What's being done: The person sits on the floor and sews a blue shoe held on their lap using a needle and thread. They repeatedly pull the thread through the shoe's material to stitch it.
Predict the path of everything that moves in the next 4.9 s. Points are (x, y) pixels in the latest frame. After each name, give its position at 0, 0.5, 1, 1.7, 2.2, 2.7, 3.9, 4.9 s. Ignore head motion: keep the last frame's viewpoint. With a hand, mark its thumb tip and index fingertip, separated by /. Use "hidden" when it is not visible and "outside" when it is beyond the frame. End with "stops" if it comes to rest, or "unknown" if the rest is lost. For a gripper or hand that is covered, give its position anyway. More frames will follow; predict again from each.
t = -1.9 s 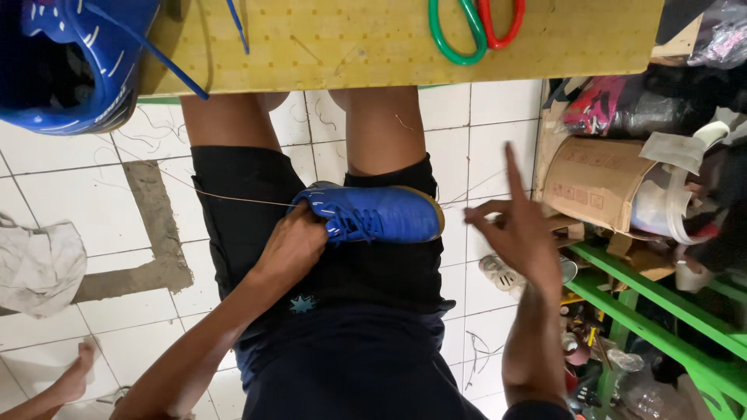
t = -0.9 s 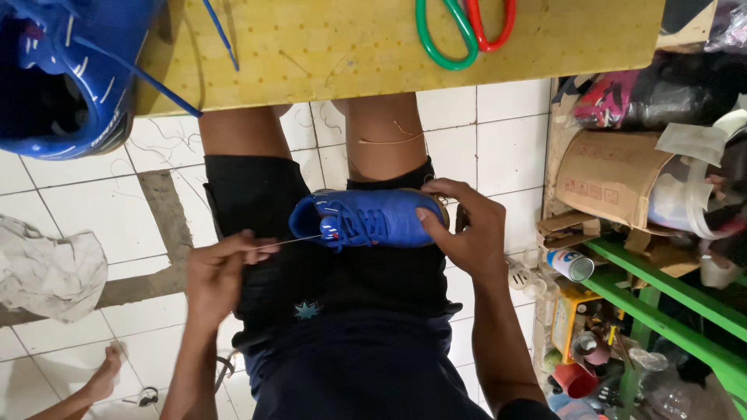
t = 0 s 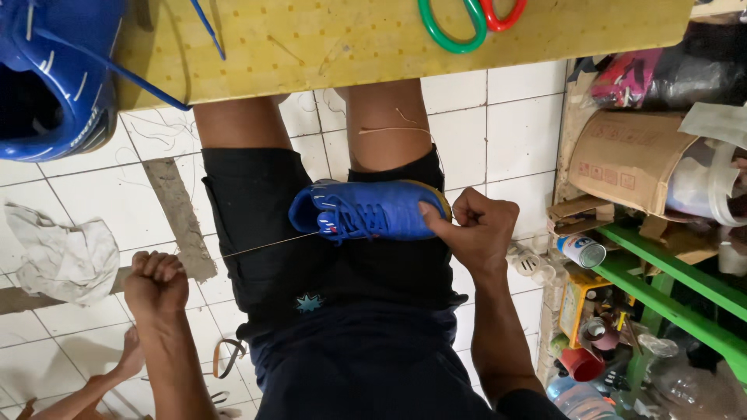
blue shoe: (369, 211) (369, 214) (373, 216) (378, 215) (380, 214) (380, 214) (297, 248) (373, 213)
tan sewing thread: (266, 245) (265, 248) (250, 215) (260, 201) (261, 198) (260, 201) (321, 292) (258, 211)
dark-handled sewing awl: hidden hidden hidden hidden (497, 245) (480, 228) (549, 199) (495, 239)
left hand: (157, 274)/(141, 276) (170, 257)/(158, 266) (305, 251)/(321, 238) (368, 239)/(376, 224) (371, 237)/(381, 222) (375, 242)/(388, 226) (330, 276)/(326, 280) (370, 228)/(379, 218)
right hand: (426, 209)/(469, 236) (424, 212)/(458, 235) (421, 224)/(460, 244) (510, 211)/(507, 185) (477, 239)/(464, 228) (472, 235)/(463, 233) (523, 206)/(523, 215) (475, 237)/(457, 230)

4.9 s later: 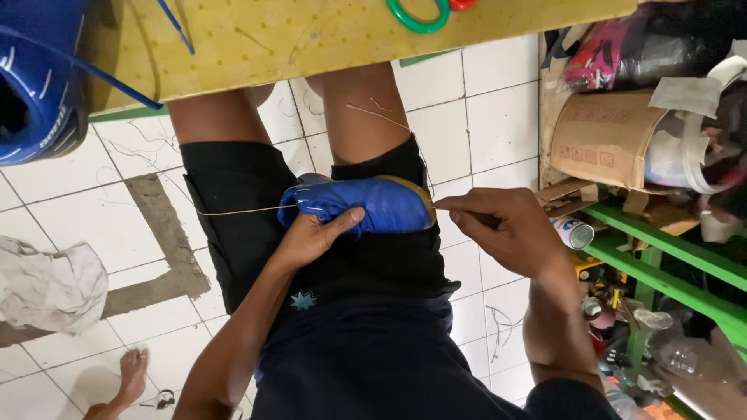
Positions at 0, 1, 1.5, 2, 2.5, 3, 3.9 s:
tan sewing thread: (243, 211) (231, 212) (279, 236) (198, 225) (231, 219) (236, 222) (242, 225)
dark-handled sewing awl: (476, 216) (468, 186) (463, 188) (460, 191) (446, 196) hidden hidden
left hand: (356, 220)/(365, 210) (70, 253)/(56, 226) (259, 256)/(263, 247) (277, 214)/(290, 220) (385, 213)/(384, 203) (389, 229)/(397, 209) (392, 226)/(402, 204)
right hand: (457, 216)/(440, 211) (453, 197)/(455, 200) (458, 199)/(452, 193) (460, 200)/(452, 196) (446, 206)/(448, 207) (446, 207)/(447, 209) (442, 199)/(447, 203)

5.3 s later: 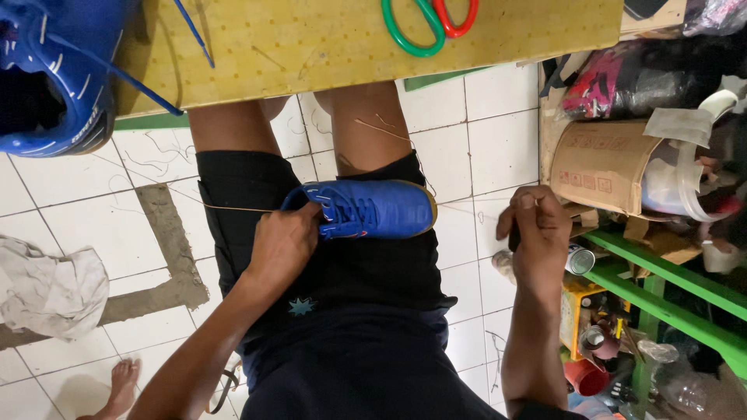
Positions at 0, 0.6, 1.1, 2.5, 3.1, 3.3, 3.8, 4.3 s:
tan sewing thread: (239, 209) (239, 213) (240, 214) (255, 241) (258, 252) (264, 245) (250, 230) (243, 234)
dark-handled sewing awl: (515, 233) (472, 220) (494, 247) hidden hidden hidden hidden (500, 230)
left hand: (311, 226)/(320, 222) (311, 234)/(321, 226) (315, 236)/(323, 229) (143, 278)/(125, 282) (151, 274)/(142, 280) (173, 252)/(138, 238) (357, 232)/(367, 222) (356, 235)/(373, 217)
right hand: (530, 203)/(517, 210) (438, 234)/(466, 155) (471, 273)/(475, 267) (411, 206)/(452, 228) (414, 205)/(442, 229) (412, 212)/(447, 231) (423, 206)/(445, 231) (479, 216)/(470, 202)

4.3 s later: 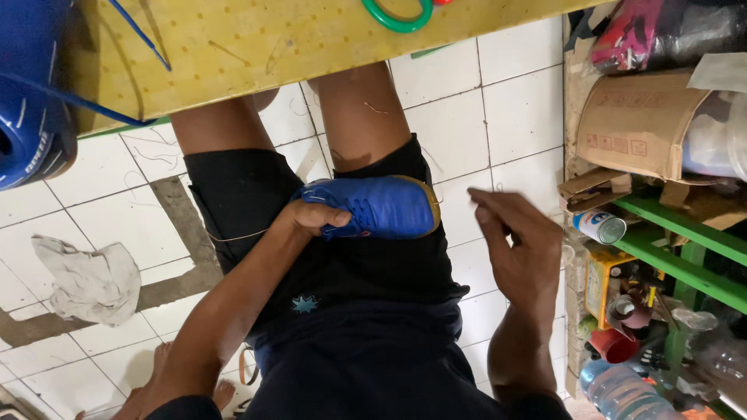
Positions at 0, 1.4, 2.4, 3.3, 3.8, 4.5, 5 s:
tan sewing thread: (237, 238) (241, 245) (280, 236) (235, 230) (240, 232) (247, 234) (248, 238)
dark-handled sewing awl: (504, 228) hidden (472, 208) (453, 209) hidden hidden hidden
left hand: (355, 230)/(372, 209) (368, 234)/(379, 214) (279, 272)/(269, 230) (377, 213)/(383, 204) (390, 218)/(401, 204) (389, 240)/(397, 226) (387, 242)/(392, 225)
right hand: (481, 211)/(470, 197) (445, 211)/(443, 215) (457, 216)/(452, 214) (455, 223)/(454, 224) (446, 213)/(452, 217) (432, 221)/(442, 223) (449, 219)/(459, 221)

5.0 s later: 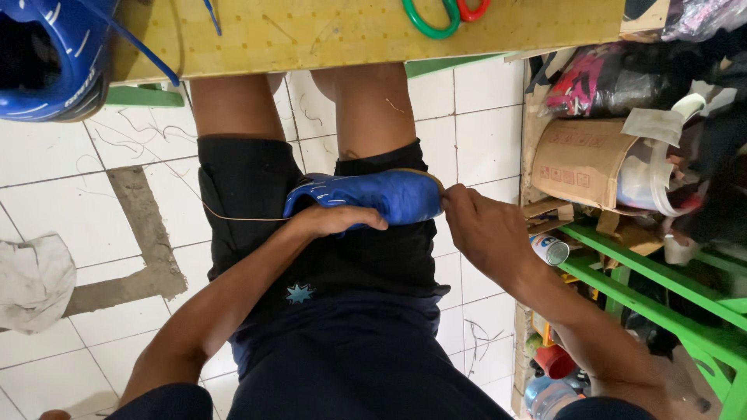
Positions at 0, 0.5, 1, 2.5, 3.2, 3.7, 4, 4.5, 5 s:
tan sewing thread: (245, 219) (241, 215) (248, 213) (246, 193) (245, 196) (244, 192) (245, 189) (245, 183) (237, 187)
dark-handled sewing awl: hidden hidden hidden (454, 209) (454, 200) (454, 194) (470, 205) (498, 224) (526, 243)
left hand: (384, 232)/(387, 218) (380, 205)/(376, 198) (326, 251)/(335, 211) (398, 216)/(405, 198) (396, 230)/(403, 213) (388, 204)/(382, 199) (375, 198)/(361, 200) (301, 205)/(316, 197) (300, 214)/(319, 192)
right hand: (449, 209)/(457, 212) (453, 202)/(448, 202) (465, 202)/(459, 205) (452, 218)/(452, 220) (452, 212)/(453, 215) (460, 203)/(448, 204) (516, 190)/(502, 187) (533, 219)/(531, 220) (487, 250)/(484, 212)

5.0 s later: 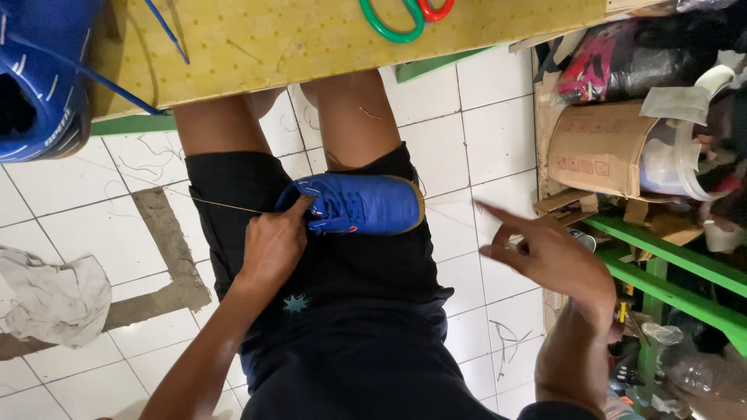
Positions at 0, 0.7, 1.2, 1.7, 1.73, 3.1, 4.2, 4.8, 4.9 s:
blue shoe: (351, 205) (348, 203) (358, 203) (351, 202) (351, 202) (354, 210) (299, 325) (275, 346) (272, 345)
tan sewing thread: (229, 207) (233, 208) (267, 222) (246, 229) (246, 229) (252, 240) (164, 322) (157, 341) (156, 340)
dark-handled sewing awl: (521, 246) (479, 224) (447, 206) hidden hidden (436, 219) (371, 296) (342, 309) (336, 307)
left hand: (297, 228)/(314, 205) (295, 232)/(312, 207) (229, 237)/(246, 244) (141, 262)/(126, 265) (139, 265)/(124, 268) (146, 261)/(156, 262) (312, 302)/(320, 285) (284, 315)/(289, 296) (279, 322)/(272, 287)
right hand: (480, 255)/(477, 216) (523, 181)/(509, 202) (399, 205)/(413, 173) (396, 200)/(441, 220) (398, 198)/(442, 220) (409, 210)/(415, 210) (324, 301)/(330, 280) (292, 319)/(304, 292) (285, 339)/(302, 294)

